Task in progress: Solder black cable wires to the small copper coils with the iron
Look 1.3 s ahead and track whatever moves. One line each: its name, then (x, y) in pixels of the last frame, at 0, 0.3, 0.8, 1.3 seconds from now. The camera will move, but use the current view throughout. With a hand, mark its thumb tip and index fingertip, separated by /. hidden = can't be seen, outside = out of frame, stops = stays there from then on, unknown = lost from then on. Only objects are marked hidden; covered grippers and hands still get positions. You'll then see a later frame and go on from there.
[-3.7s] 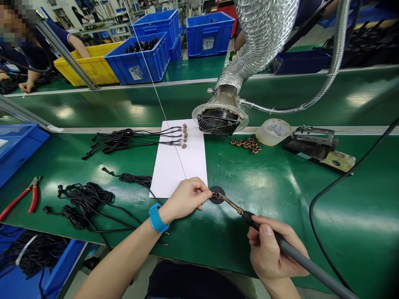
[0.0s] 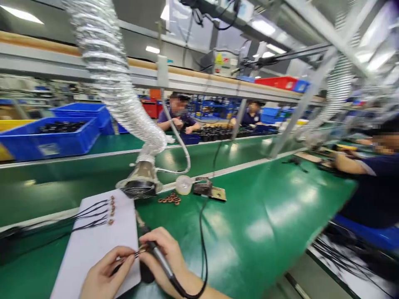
thin silver solder wire: hidden (52, 165) (49, 172) (54, 182)
right hand: (138, 260)/(138, 243) (142, 258)/(137, 248) (141, 251)/(143, 239) (140, 254)/(141, 241)

